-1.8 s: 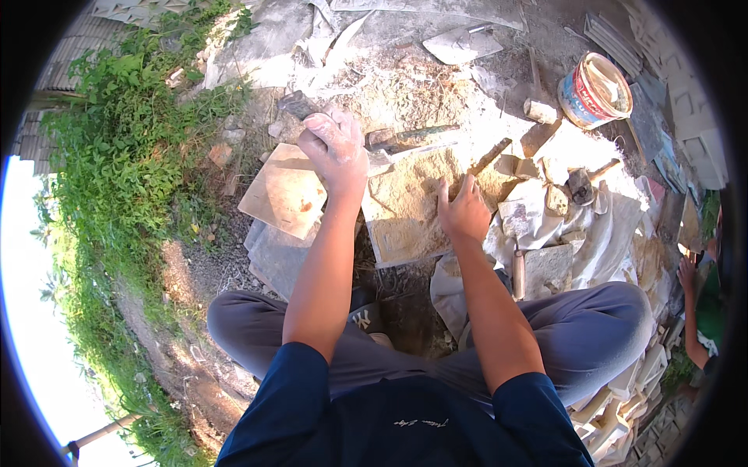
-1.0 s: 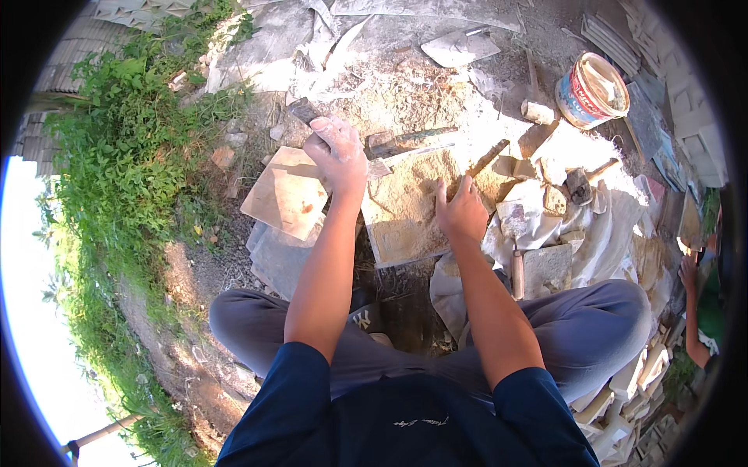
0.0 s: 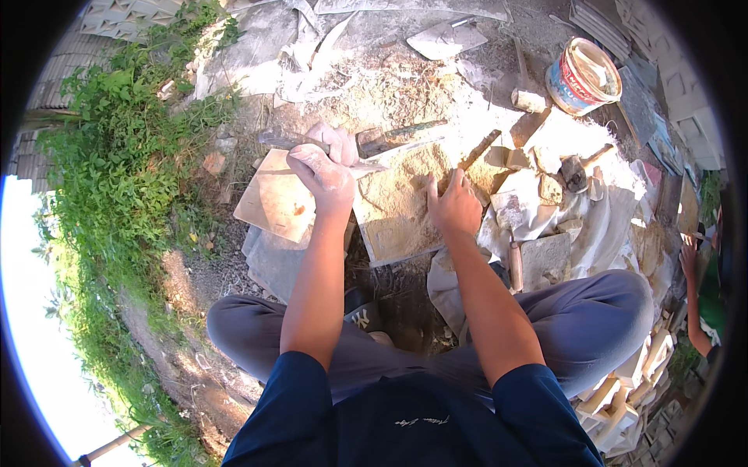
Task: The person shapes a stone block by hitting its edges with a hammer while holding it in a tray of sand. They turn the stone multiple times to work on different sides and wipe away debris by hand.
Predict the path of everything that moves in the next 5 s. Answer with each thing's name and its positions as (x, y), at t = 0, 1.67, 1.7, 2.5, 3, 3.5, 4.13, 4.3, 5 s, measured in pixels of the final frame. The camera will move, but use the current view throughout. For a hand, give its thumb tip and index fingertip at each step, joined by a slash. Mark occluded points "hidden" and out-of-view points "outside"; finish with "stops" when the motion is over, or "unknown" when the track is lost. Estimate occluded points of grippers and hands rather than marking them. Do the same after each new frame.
flat metal chisel-like scraper: (318, 152) (348, 151) (351, 147) (340, 151) (343, 169) (328, 162) (323, 162) (342, 163) (341, 157)
left hand: (289, 147)/(330, 155) (321, 144)/(353, 162) (319, 138)/(353, 157) (348, 140)/(352, 167) (359, 132)/(357, 164) (326, 125)/(332, 147) (324, 124)/(327, 146) (344, 123)/(345, 148) (340, 114)/(351, 140)

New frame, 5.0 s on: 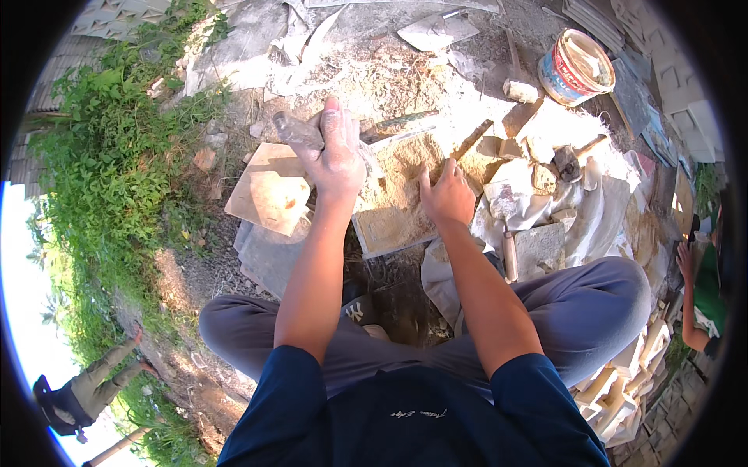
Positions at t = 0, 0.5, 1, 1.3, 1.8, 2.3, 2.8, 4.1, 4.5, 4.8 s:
flat metal chisel-like scraper: (327, 145) (330, 151) (326, 156) (319, 166) (332, 152) (375, 132) (337, 116) (363, 134) stops
left hand: (325, 101)/(337, 127) (332, 111)/(338, 140) (319, 129)/(316, 128) (327, 134)/(333, 160) (354, 160)/(339, 158) (366, 170)/(365, 150) (333, 171)/(338, 156) (355, 159)/(348, 151) stops
right hand: (427, 169)/(450, 167) (422, 172)/(447, 171) (423, 171)/(447, 168) (421, 168)/(447, 169) (444, 147)/(458, 130) (346, 134)/(349, 120) (329, 46)/(340, 84) (351, 99)/(365, 129) (335, 104)/(352, 133) (333, 101)/(353, 133)

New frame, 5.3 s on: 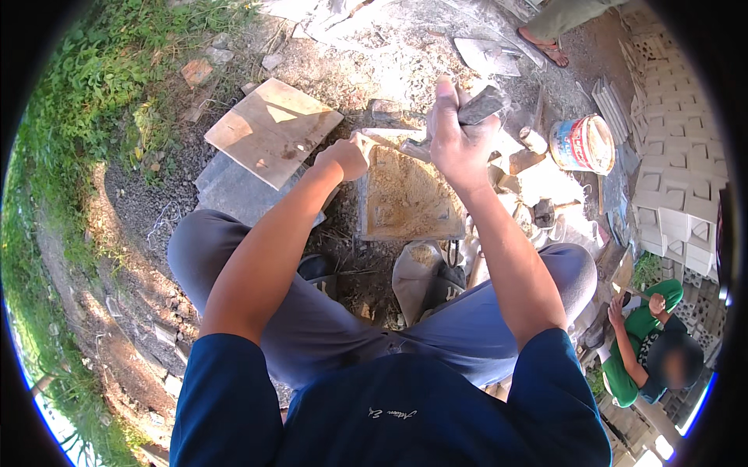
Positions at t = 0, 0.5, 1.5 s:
flat metal chisel-like scraper: (453, 124) (422, 106) (425, 103)
left hand: (361, 151)/(352, 139) (358, 161)/(357, 153) (349, 162)/(347, 150)
right hand: (440, 88)/(441, 121) (394, 73)/(405, 110) (397, 61)/(407, 104)

